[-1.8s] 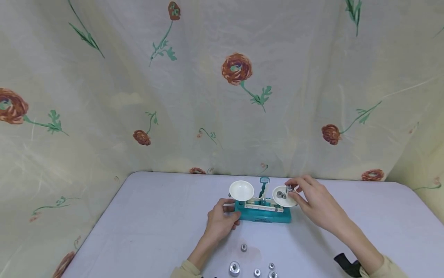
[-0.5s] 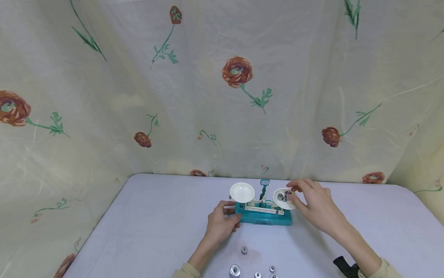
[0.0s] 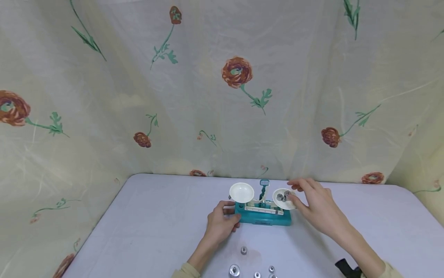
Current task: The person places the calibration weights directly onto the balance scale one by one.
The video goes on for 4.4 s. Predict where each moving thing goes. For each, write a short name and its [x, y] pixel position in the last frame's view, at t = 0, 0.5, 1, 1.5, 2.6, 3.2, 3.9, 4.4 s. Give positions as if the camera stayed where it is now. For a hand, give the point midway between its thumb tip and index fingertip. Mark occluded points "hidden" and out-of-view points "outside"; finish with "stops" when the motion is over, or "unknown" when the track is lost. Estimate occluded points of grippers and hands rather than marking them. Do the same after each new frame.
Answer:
right hand: [289, 187] [284, 190] [278, 202] [273, 214] [265, 245] [265, 256] [270, 262] [270, 269]

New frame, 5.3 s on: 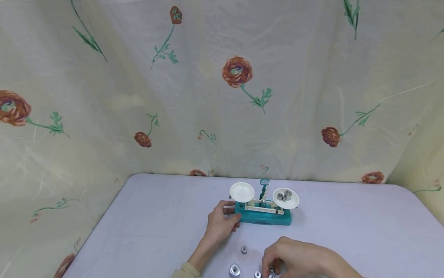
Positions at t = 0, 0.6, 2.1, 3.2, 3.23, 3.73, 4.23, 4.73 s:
medium silver calibration weight: [273, 276] [273, 275] [275, 253] [281, 220] [281, 218] [286, 205] [286, 204] [285, 201]
right hand: [270, 272] [268, 271] [273, 251] [277, 219] [277, 217] [283, 204] [283, 202] [283, 199]

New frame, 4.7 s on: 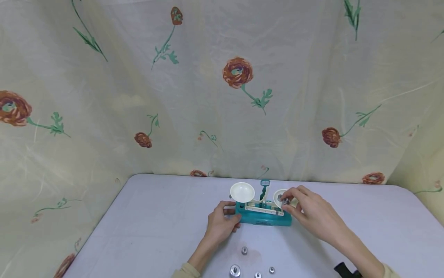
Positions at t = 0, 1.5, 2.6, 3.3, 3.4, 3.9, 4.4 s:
right hand: [284, 199] [285, 199] [278, 225] [278, 244] [278, 247] [276, 256] [275, 264]

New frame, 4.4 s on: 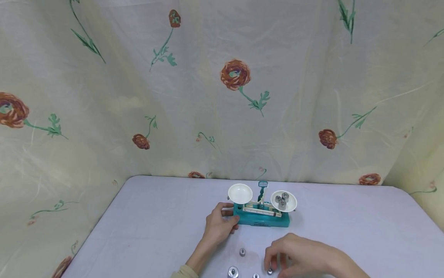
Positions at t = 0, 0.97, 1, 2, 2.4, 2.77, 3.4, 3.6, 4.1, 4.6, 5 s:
small silver calibration weight: [270, 271] [270, 271] [270, 271] [271, 258] [273, 245] [276, 236] [282, 220] [282, 215] [287, 207] stops
right hand: [273, 265] [270, 266] [270, 266] [271, 253] [273, 242] [276, 234] [282, 217] [282, 212] [286, 206] stops

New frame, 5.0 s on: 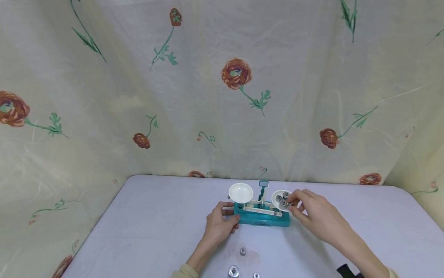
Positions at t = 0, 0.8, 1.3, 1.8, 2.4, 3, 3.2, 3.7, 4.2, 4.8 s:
left hand: [240, 205] [240, 205] [241, 205] [234, 201] [232, 204] [230, 206] [230, 207] [231, 208] [232, 214] [238, 236]
right hand: [288, 202] [289, 201] [293, 198] [300, 200] [297, 203] [291, 211] [290, 212] [289, 215] [289, 212] [287, 209]

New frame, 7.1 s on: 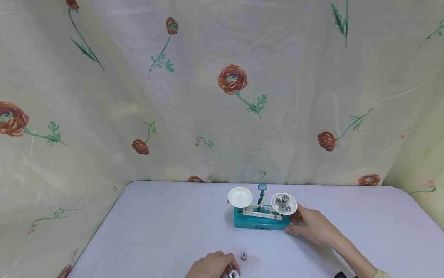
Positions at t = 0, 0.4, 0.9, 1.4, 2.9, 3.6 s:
large silver calibration weight: [234, 274] [233, 271] [231, 260] [230, 242] [230, 206] [234, 200]
left hand: [241, 271] [238, 265] [238, 256] [238, 238] [236, 203] [240, 195]

